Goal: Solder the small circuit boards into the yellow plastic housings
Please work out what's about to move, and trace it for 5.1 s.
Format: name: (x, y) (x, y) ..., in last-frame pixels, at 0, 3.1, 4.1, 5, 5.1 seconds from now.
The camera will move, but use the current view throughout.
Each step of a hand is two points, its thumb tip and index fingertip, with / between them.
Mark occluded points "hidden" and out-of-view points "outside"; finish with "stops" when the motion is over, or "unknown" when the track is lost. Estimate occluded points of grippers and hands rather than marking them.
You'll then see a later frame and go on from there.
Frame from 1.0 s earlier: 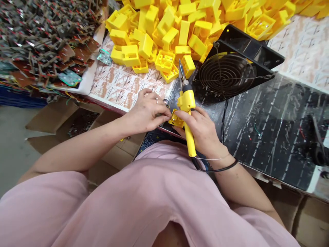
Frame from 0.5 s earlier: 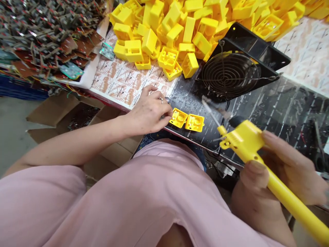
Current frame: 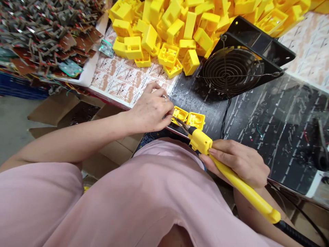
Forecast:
yellow soldering iron: (216, 159) (239, 157) (228, 154) (233, 144) (229, 138)
left hand: (170, 112)/(167, 114) (167, 113)/(166, 116) (166, 112)/(165, 116) (156, 99)/(156, 94) (139, 93)/(139, 89)
right hand: (204, 152)/(209, 156) (220, 150)/(243, 140) (221, 151)/(222, 153) (214, 141)/(219, 130) (211, 135)/(206, 129)

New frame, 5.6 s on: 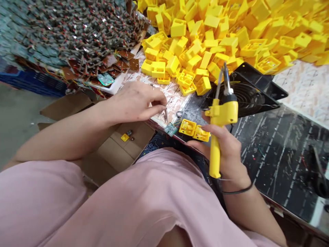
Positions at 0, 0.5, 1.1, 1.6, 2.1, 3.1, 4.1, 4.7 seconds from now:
yellow soldering iron: (217, 130) (250, 138) (223, 131) (236, 154) (253, 183) (256, 186) (266, 186) (288, 181)
small green circuit board: (166, 114) (216, 127) hidden hidden hidden hidden hidden hidden
left hand: (162, 107)/(161, 109) (209, 126)/(204, 112) (190, 123)/(192, 123) (192, 124)/(191, 127) (199, 126)/(193, 128) (198, 126)/(192, 127) (198, 126)/(192, 127) (200, 124)/(198, 125)
right hand: (185, 143)/(198, 127) (214, 130)/(237, 129) (203, 140)/(209, 130) unknown

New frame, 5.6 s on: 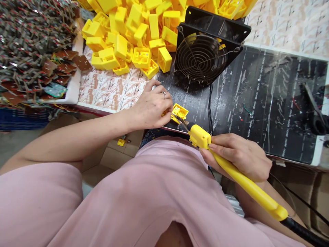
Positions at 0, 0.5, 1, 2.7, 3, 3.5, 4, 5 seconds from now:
yellow soldering iron: (216, 155) (234, 156) (268, 140) (232, 119) (185, 109) (199, 113) (209, 116) (179, 112)
yellow plastic housing: (179, 113) (179, 113) (179, 113) (179, 113) (173, 111) (184, 114) (191, 115) hidden
yellow plastic housing: hidden hidden hidden (145, 76) (152, 90) (125, 90) (125, 90) (132, 90)
yellow plastic housing: hidden hidden hidden hidden (163, 97) (165, 98) (173, 108) (172, 113)
left hand: (171, 109)/(168, 113) (171, 109)/(168, 111) (169, 110)/(175, 99) (154, 83)/(151, 63) (154, 97)/(157, 73) (166, 105)/(167, 87) (168, 109)/(178, 92) (138, 97)/(135, 85)
right hand: (201, 146)/(210, 150) (218, 148)/(222, 149) (285, 160)/(295, 119) (203, 121)/(203, 113) (171, 119)/(175, 112) (184, 122)/(184, 113) (191, 123)/(193, 115) (171, 121)/(166, 112)

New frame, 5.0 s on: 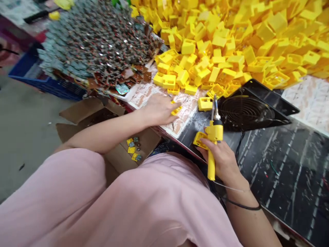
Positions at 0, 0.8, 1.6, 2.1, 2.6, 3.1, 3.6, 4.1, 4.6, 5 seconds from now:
yellow soldering iron: (212, 144) (223, 147) (207, 134) (204, 135) (245, 174) (266, 176) (254, 175) (238, 176) (235, 174) (239, 175)
yellow plastic housing: (176, 109) (195, 135) (191, 134) stops
yellow plastic housing: (200, 140) (210, 144) (205, 143) (202, 143) (208, 143) stops
small green circuit board: hidden hidden hidden (171, 120) (177, 120) (169, 113) hidden hidden hidden hidden
left hand: (178, 116)/(177, 105) (191, 132)/(195, 117) unknown
right hand: (200, 147)/(201, 140) (207, 151)/(210, 140) (193, 140)/(194, 130) (185, 146)/(191, 130) (221, 171)/(253, 149) (256, 172)/(271, 151) (236, 164)/(264, 156) (216, 164)/(230, 166) (217, 162)/(230, 169) (220, 163)/(234, 167)

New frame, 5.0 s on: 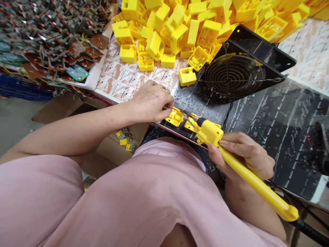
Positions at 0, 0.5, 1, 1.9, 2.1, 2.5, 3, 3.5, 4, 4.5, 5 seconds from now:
yellow soldering iron: (224, 152) (232, 154) (217, 160) (226, 148) (228, 145) (232, 141) (238, 144) (220, 131) (205, 123) (261, 160) (250, 161)
yellow plastic housing: (211, 130) (211, 130) (211, 130) (211, 130) (211, 130) (211, 130) (211, 130) (209, 131) (207, 129) (204, 127) (204, 127)
yellow plastic housing: (192, 123) (192, 123) (192, 123) (192, 123) (192, 123) (192, 123) (192, 123) (192, 123) (189, 120) (184, 119) (184, 119)
small green circuit board: hidden hidden hidden hidden hidden hidden (145, 71) (143, 94) (149, 92) hidden hidden
small green circuit board: hidden hidden hidden hidden hidden hidden hidden (142, 79) (146, 82) (151, 85) (156, 88)
left hand: (169, 109)/(165, 111) (167, 106)/(168, 109) (164, 115)/(162, 116) (165, 115)/(163, 116) (165, 110)/(164, 111) (79, 5)/(78, 14) (148, 56)/(147, 59) (141, 87)/(143, 84) (155, 94)/(156, 95) (167, 100)/(170, 99) (175, 113)/(172, 118)
right hand: (205, 143)/(218, 146) (213, 143)/(228, 140) (201, 151)/(212, 155) unknown

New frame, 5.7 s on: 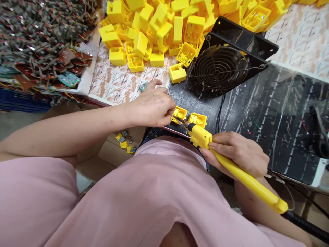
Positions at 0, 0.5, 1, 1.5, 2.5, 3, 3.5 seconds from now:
yellow soldering iron: (216, 154) (229, 151) (233, 149) (236, 148) (239, 149) (228, 147) (238, 144)
left hand: (167, 113)/(163, 116) (167, 113)/(163, 115) (164, 112)/(164, 113) (169, 106)/(170, 110) (172, 105)/(169, 111) (172, 105)/(170, 111) (148, 79)/(144, 78)
right hand: (202, 145)/(210, 149) (214, 145)/(220, 150) unknown

